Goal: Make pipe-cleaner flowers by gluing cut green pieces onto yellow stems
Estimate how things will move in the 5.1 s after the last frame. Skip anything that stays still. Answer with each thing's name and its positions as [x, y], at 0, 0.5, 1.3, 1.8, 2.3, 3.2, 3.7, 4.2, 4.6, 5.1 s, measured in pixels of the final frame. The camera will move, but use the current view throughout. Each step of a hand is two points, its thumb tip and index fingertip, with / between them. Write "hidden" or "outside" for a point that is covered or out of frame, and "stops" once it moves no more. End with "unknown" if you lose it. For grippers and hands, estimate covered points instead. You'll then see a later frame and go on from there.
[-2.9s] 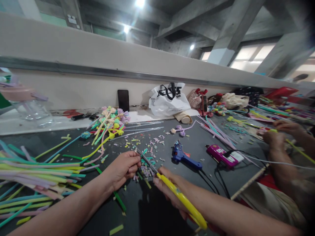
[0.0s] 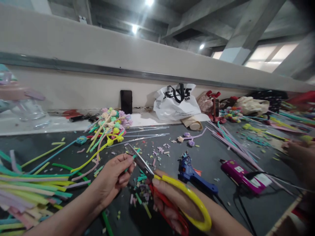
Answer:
scissors with red and yellow handles: [157, 182] [163, 174] [156, 181] [156, 180] [156, 182] [156, 184] [156, 182] [156, 182] [156, 183] [156, 188]
short green pipe-cleaner piece: [134, 157] [144, 149] [138, 149] [138, 150] [138, 152] [139, 157] [140, 157] [139, 157] stops
left hand: [135, 159]/[132, 167] [138, 164]/[137, 164] [133, 155]/[133, 159] [134, 156]/[133, 163] [134, 161]/[132, 164] [135, 163]/[135, 169] [136, 164]/[137, 166] [137, 165]/[134, 171] [136, 167]/[134, 169] [138, 169]/[137, 173]
right hand: [154, 180]/[153, 194] [161, 166]/[150, 173] [154, 189]/[150, 170] [156, 188]/[152, 168] [155, 189]/[151, 168] [154, 189]/[151, 170] [155, 188]/[152, 168] [154, 193]/[152, 171] [155, 191]/[152, 170] [155, 197]/[153, 182]

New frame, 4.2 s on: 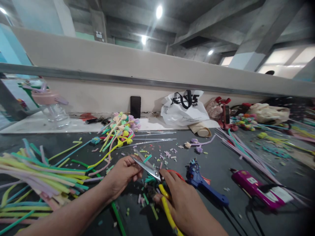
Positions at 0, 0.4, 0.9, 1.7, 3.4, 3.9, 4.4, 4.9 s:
scissors with red and yellow handles: [162, 184] [162, 185] [162, 189] [169, 200] [186, 200] [181, 198] [177, 195] [171, 181]
short green pipe-cleaner piece: [147, 159] [147, 159] [147, 161] [155, 167] [143, 171] [136, 167] [153, 185] hidden
left hand: [145, 165]/[142, 171] [143, 168]/[142, 170] [146, 170]/[145, 173] [150, 174]/[149, 180] [145, 164]/[142, 166] [141, 164]/[142, 160] [151, 182]/[149, 186] [149, 180]/[149, 182]
right hand: [160, 194]/[158, 173] [161, 192]/[158, 173] [161, 198]/[159, 183] [167, 213]/[165, 197] [188, 190]/[189, 229] [194, 185]/[187, 232] [182, 182]/[173, 226] [162, 184]/[161, 164]

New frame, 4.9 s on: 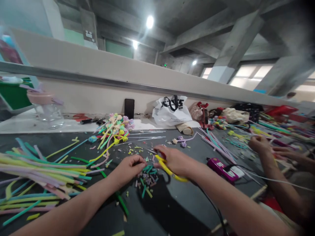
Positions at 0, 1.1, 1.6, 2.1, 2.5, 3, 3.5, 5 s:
scissors with red and yellow handles: [162, 164] [147, 144] stops
long yellow pipe-cleaner stem: [102, 153] [102, 153] [102, 153] [102, 153] [102, 153] [102, 153] [102, 153] [138, 165]
short green pipe-cleaner piece: hidden [142, 161] [145, 146] [145, 150] [145, 152] [139, 158] [135, 162] [148, 142]
left hand: [146, 166]/[146, 168] [140, 155]/[138, 152] [133, 142]/[134, 142] [106, 115]/[108, 111] [105, 141]/[107, 138] [136, 156]/[134, 160] [132, 163]/[132, 167] [147, 155]/[143, 157]
right hand: [156, 167]/[155, 154] [145, 155]/[143, 161] [149, 148]/[149, 151] [151, 148]/[152, 156] [148, 152]/[148, 158] [143, 157]/[140, 159] [135, 163]/[139, 166] [151, 147]/[149, 146]

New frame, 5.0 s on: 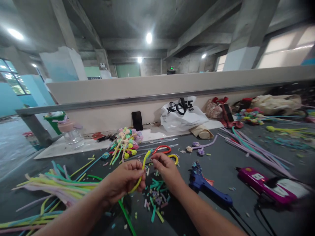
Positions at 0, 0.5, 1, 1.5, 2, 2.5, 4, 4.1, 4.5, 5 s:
long yellow pipe-cleaner stem: [138, 183] [137, 193] [136, 199] [132, 202] [122, 203] [125, 210] [135, 212] [135, 212] [133, 216] [128, 219]
short green pipe-cleaner piece: [150, 155] [154, 160] [149, 164] [147, 165] [142, 163] [145, 174] [149, 176] stops
left hand: [145, 171]/[143, 173] [147, 178]/[147, 181] [150, 175]/[147, 176] [146, 173]/[144, 179] [140, 169]/[138, 173] [144, 178]/[142, 184] [148, 181]/[145, 187] stops
right hand: [153, 161]/[152, 160] [154, 161]/[153, 161] [148, 165]/[149, 167] [147, 168]/[148, 167] [157, 154]/[156, 150] [182, 154]/[180, 149] unknown

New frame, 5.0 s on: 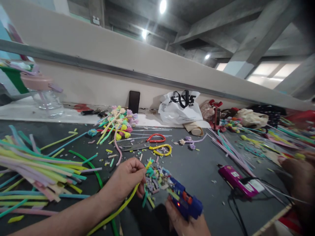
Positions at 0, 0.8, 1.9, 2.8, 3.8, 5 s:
blue hot glue gun: hidden [206, 170] [199, 174] stops
long yellow pipe-cleaner stem: [123, 207] [122, 203] [116, 202] [128, 190] [127, 197] [130, 199]
short green pipe-cleaner piece: hidden hidden hidden [160, 168] [150, 168] [152, 170]
left hand: [148, 170]/[144, 174] [147, 166]/[142, 173] [144, 166]/[141, 171] [146, 163]/[143, 168] [145, 164]/[142, 167] [150, 171]/[149, 177]

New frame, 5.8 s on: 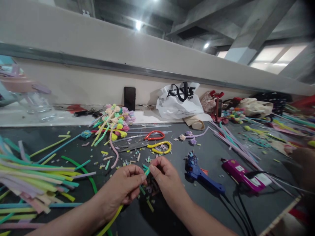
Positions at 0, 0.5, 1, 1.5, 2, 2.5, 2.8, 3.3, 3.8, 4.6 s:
long yellow pipe-cleaner stem: [120, 209] [120, 208] [120, 210] [120, 209] [120, 211] [117, 214] [117, 214] [117, 212] [118, 209] [102, 211]
short green pipe-cleaner piece: [146, 170] [147, 170] [146, 171] [148, 170] [148, 172] [146, 169] [147, 170] [146, 172] [146, 169] [141, 163]
short green pipe-cleaner piece: [148, 172] [148, 171] [149, 173] [151, 172] [150, 175] [148, 171] [148, 172] [148, 175] [148, 173] [142, 166]
left hand: [149, 173]/[144, 182] [146, 171]/[143, 181] [148, 173]/[143, 182] [142, 168]/[148, 178] [148, 178]/[144, 189] [148, 175]/[143, 186] [147, 173]/[144, 179] [148, 173]/[142, 184] [145, 171]/[141, 180] [137, 168]/[134, 175]
right hand: [151, 166]/[153, 169] [153, 167]/[150, 167] [152, 169]/[152, 173] [155, 166]/[153, 167] [153, 168]/[152, 171] [152, 165]/[150, 165] [151, 166]/[151, 171] [151, 165]/[153, 173] [151, 164]/[153, 172] [151, 175]/[147, 177]

